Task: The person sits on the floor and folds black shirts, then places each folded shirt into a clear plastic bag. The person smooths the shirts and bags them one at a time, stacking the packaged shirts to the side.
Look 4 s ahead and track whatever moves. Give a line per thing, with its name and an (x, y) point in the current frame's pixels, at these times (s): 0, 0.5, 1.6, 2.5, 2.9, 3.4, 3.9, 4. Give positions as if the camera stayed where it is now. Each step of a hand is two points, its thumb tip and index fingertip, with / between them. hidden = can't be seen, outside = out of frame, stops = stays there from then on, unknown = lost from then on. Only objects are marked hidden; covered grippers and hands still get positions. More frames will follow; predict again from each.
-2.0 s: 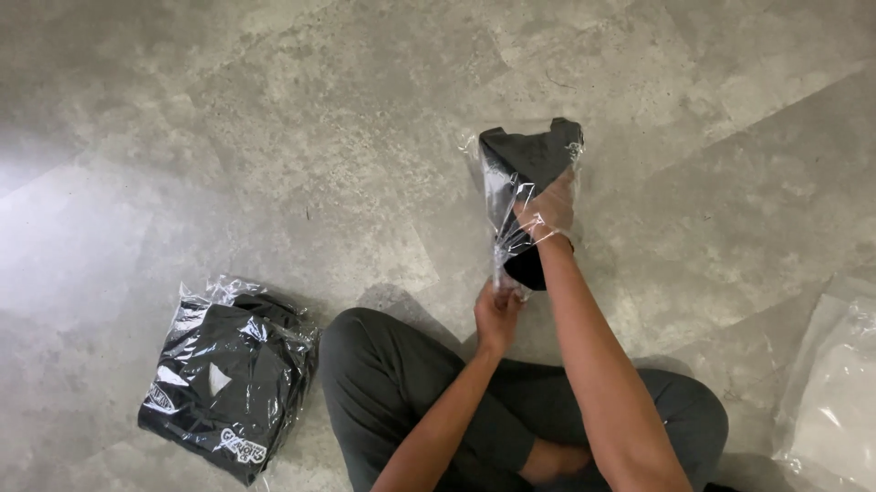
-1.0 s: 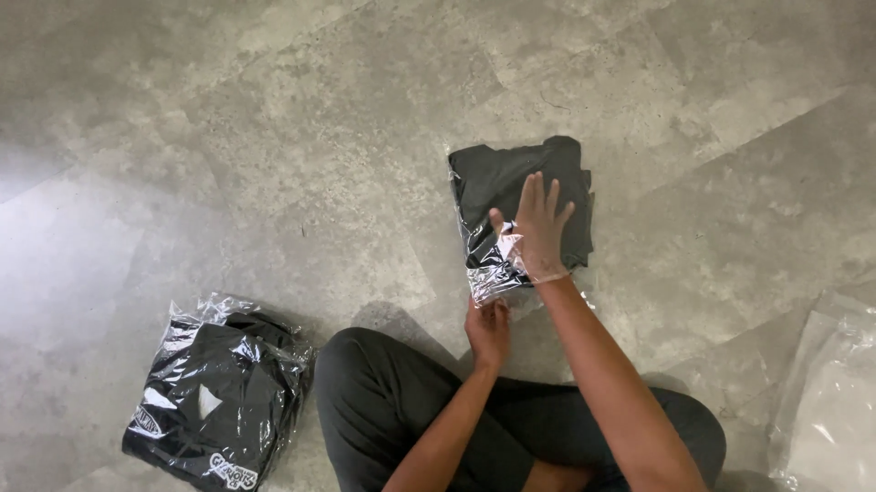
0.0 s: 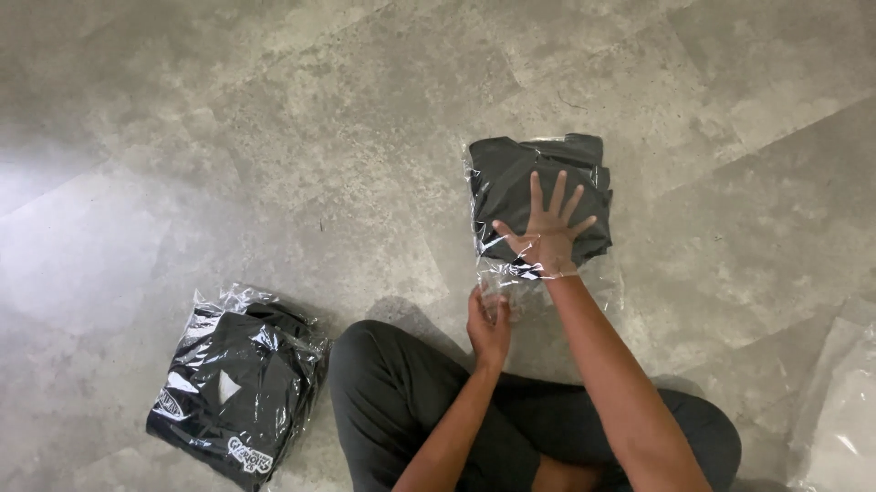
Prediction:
clear plastic bag: (542, 221) (532, 211) (539, 217) (536, 217) (537, 217) (536, 210) (533, 200) (534, 201)
left hand: (499, 299)/(483, 282) (480, 299)/(481, 293) (469, 301)/(467, 294) (504, 289)/(512, 288) (492, 300)/(507, 282) (482, 302)/(478, 298) (476, 261)/(474, 259) (476, 260)/(473, 259)
right hand: (493, 222)/(536, 171) (524, 240)/(561, 202) (622, 301)/(627, 290) (589, 278)/(591, 278) (618, 287)/(594, 277) (614, 286)/(625, 289) (620, 249)/(620, 253) (617, 246)/(618, 253)

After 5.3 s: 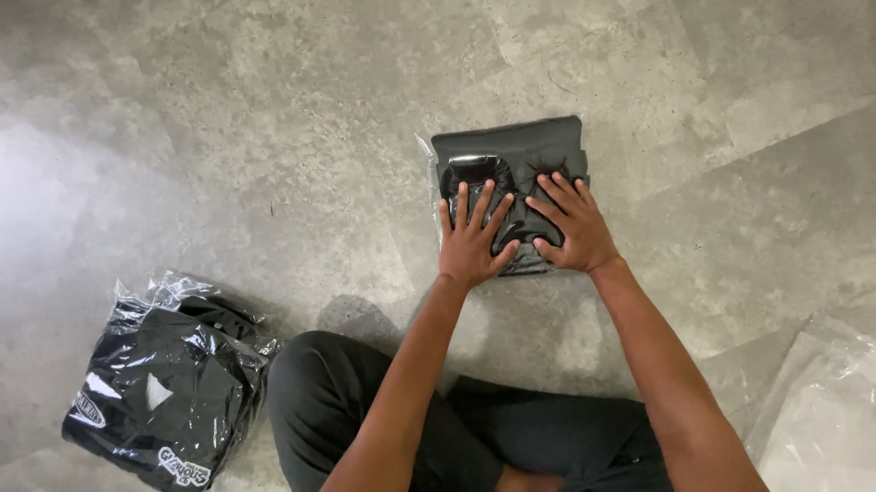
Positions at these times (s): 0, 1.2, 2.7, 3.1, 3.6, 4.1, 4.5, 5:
folded black shirt: (511, 193) (512, 196) (532, 201) (560, 263) (558, 274) (557, 276) (551, 272) (527, 274)
clear plastic bag: (509, 195) (511, 197) (532, 203) (564, 260) (560, 271) (558, 274) (551, 271) (530, 271)
left hand: (520, 241)/(512, 196) (521, 241)/(514, 195) (509, 248)/(530, 255) (477, 219)/(502, 231) (533, 267)/(548, 230) (534, 269)/(548, 233) (534, 266)/(548, 232) (482, 259)/(457, 253)
right hand: (529, 240)/(523, 199) (529, 239)/(524, 201) (583, 239)/(602, 222) (615, 334)/(593, 316) (561, 275)/(600, 243) (562, 273)/(596, 243) (563, 273)/(594, 242) (556, 292)/(576, 299)

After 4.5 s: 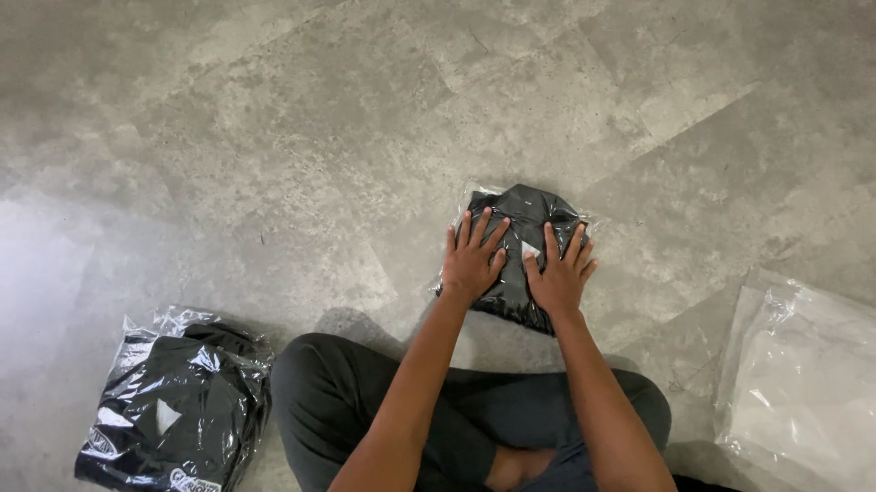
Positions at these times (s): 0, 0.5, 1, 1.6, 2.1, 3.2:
folded black shirt: (517, 256) (500, 264) (284, 283) (194, 406) (181, 415) hidden
clear plastic bag: (517, 254) (502, 260) (285, 280) (192, 403) (181, 412) hidden
left hand: (502, 252)/(509, 221) (458, 256)/(436, 255) (222, 259)/(218, 258) (132, 406)/(126, 400) (113, 453)/(66, 458) outside
right hand: (528, 254)/(550, 224) (526, 274)/(547, 281) (317, 292)/(328, 302) (242, 422)/(267, 419) (243, 422)/(269, 427) outside

